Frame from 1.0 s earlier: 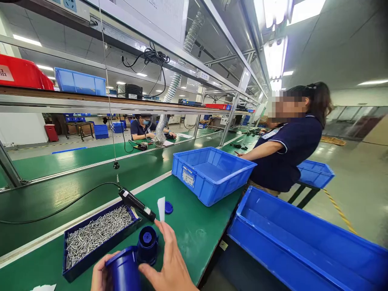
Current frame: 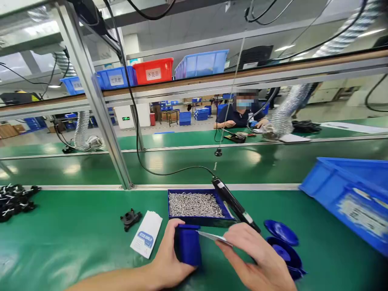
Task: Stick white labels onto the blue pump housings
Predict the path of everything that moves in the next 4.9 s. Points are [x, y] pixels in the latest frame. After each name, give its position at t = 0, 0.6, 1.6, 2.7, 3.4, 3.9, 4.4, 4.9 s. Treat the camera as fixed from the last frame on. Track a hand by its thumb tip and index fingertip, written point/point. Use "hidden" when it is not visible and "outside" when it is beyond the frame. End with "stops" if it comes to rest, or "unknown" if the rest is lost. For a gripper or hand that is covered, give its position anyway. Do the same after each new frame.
white and blue label: [212, 237] [217, 237] [199, 251] [198, 251] [198, 251] [199, 251] [200, 254] [201, 258]
left hand: [193, 270]/[184, 226] [188, 264]/[181, 223] [189, 259]/[188, 223] [191, 258]/[190, 224] [189, 261]/[190, 224] [188, 264]/[189, 225] [190, 261]/[191, 226] [194, 259]/[195, 231]
right hand: [225, 239]/[223, 238] [220, 234]/[223, 239] [197, 244]/[209, 258] [195, 244]/[207, 259] [195, 242]/[207, 259] [194, 243]/[206, 258] [199, 237]/[200, 226] [192, 253]/[191, 232]

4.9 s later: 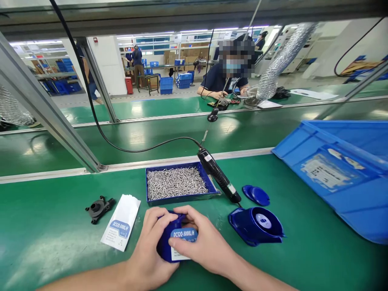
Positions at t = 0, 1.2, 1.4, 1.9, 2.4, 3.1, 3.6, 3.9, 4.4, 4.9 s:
blue pump housing: [172, 238] [178, 219] [183, 222] [169, 216] [172, 230] [168, 234] [166, 228] [169, 226] [175, 233] [178, 242]
white and blue label: [183, 243] [183, 220] [188, 222] [176, 215] [174, 244] [169, 250] [168, 241] [163, 229] [173, 238] [180, 250]
left hand: [174, 246]/[176, 218] [188, 259]/[157, 205] [177, 246]/[157, 211] [157, 216]/[154, 193] unknown
right hand: [173, 242]/[172, 214] [180, 266]/[173, 194] [192, 259]/[180, 210] [174, 266]/[175, 210] [171, 249]/[181, 211] [165, 254]/[178, 213] [170, 240]/[173, 210] [182, 239]/[174, 210] [180, 247]/[185, 203] [183, 286]/[184, 212]

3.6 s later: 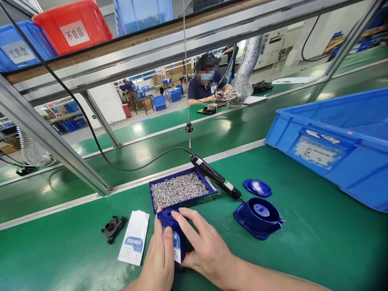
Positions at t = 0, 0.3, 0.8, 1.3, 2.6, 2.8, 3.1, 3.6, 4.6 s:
blue pump housing: [173, 234] [175, 232] [178, 236] [179, 240] [178, 236] [175, 235] [173, 234] [183, 241] [198, 252]
white and blue label: [176, 246] [170, 235] [178, 240] [183, 248] [179, 241] [177, 241] [175, 242] [181, 226] hidden
white and blue label: [132, 250] [132, 250] [132, 250] [132, 250] [132, 250] [132, 250] [132, 250] [132, 250] [179, 254]
stack of white label sheets: [134, 238] [134, 238] [134, 238] [134, 238] [134, 238] [134, 238] [134, 238] [134, 238] [165, 240]
left hand: [168, 230]/[164, 213] [172, 229]/[161, 211] [189, 249]/[157, 207] [164, 239]/[168, 215] [195, 263]/[162, 208] [192, 256]/[160, 211] [191, 259]/[158, 212] [182, 244]/[183, 227] [157, 233]/[150, 230]
right hand: [179, 246]/[172, 213] [189, 243]/[174, 213] [187, 249]/[181, 205] [189, 280]/[180, 213] [186, 258]/[178, 209] [191, 239]/[178, 225] [194, 241]/[184, 232] [190, 276]/[178, 260] [190, 244]/[188, 239]

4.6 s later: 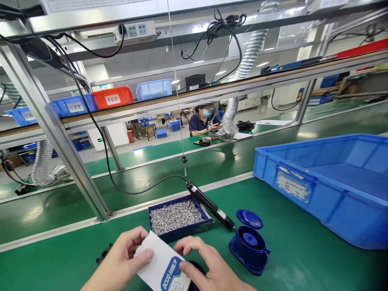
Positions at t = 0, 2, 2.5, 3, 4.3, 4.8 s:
blue pump housing: [193, 276] [131, 265] stops
blue pump housing: [250, 249] [247, 245] [188, 231] [162, 260] [170, 271] [173, 274]
white and blue label: [175, 278] [227, 191] [200, 193] hidden [194, 256] [186, 267]
stack of white label sheets: [162, 265] [124, 250] stops
left hand: [157, 247]/[149, 250] [175, 275]/[173, 232] [172, 273]/[167, 233] [173, 273]/[149, 235] [175, 286]/[163, 240] [175, 282]/[168, 240]
right hand: [184, 264]/[183, 259] [240, 236]/[232, 194] [198, 233]/[208, 203] unknown

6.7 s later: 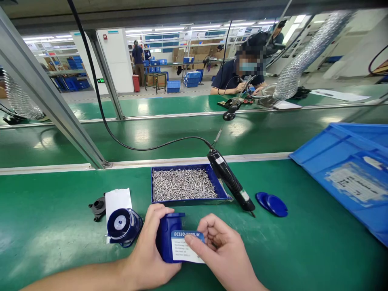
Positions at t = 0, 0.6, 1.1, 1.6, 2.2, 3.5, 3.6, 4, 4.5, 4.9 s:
blue pump housing: [171, 238] [170, 238] [170, 238] [175, 243] [177, 244] [187, 232] [181, 231] [176, 236] [170, 232] [173, 236]
white and blue label: [188, 247] [186, 245] [186, 244] [190, 252] [189, 248] [189, 242] [183, 240] [175, 249] [171, 247] [168, 246]
left hand: [174, 252]/[174, 214] [173, 252]/[173, 215] [174, 251]/[173, 215] [179, 255]/[181, 223] [179, 255]/[182, 223] unknown
right hand: [187, 232]/[199, 237] [184, 232]/[198, 236] [186, 229]/[196, 224] [181, 237]/[181, 208] [177, 266]/[181, 219] outside/[195, 205] [185, 290]/[196, 206] [172, 266]/[188, 210] [178, 247]/[182, 213] [173, 254]/[195, 214]

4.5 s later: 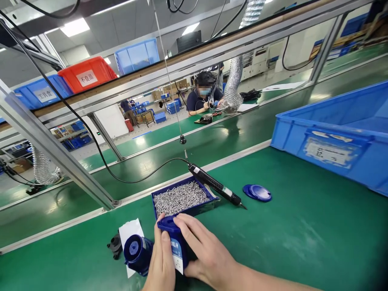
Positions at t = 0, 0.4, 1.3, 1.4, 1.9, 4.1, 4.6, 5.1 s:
blue pump housing: [173, 242] [175, 242] [179, 236] [180, 234] [179, 255] hidden [297, 231] [297, 231]
white and blue label: [176, 255] [172, 253] [174, 243] [176, 241] [181, 266] hidden hidden hidden
blue plastic bin with worn sticker: [333, 136] [333, 136] [333, 136] [333, 136] [333, 136] [333, 136] [333, 136] outside
left hand: [162, 231]/[162, 218] [159, 228]/[164, 216] [178, 240]/[156, 215] [164, 235]/[153, 214] [166, 244]/[171, 228] unknown
right hand: [185, 257]/[173, 219] [181, 263]/[178, 214] [190, 254]/[177, 212] [188, 262]/[181, 207] outside/[181, 222] unknown

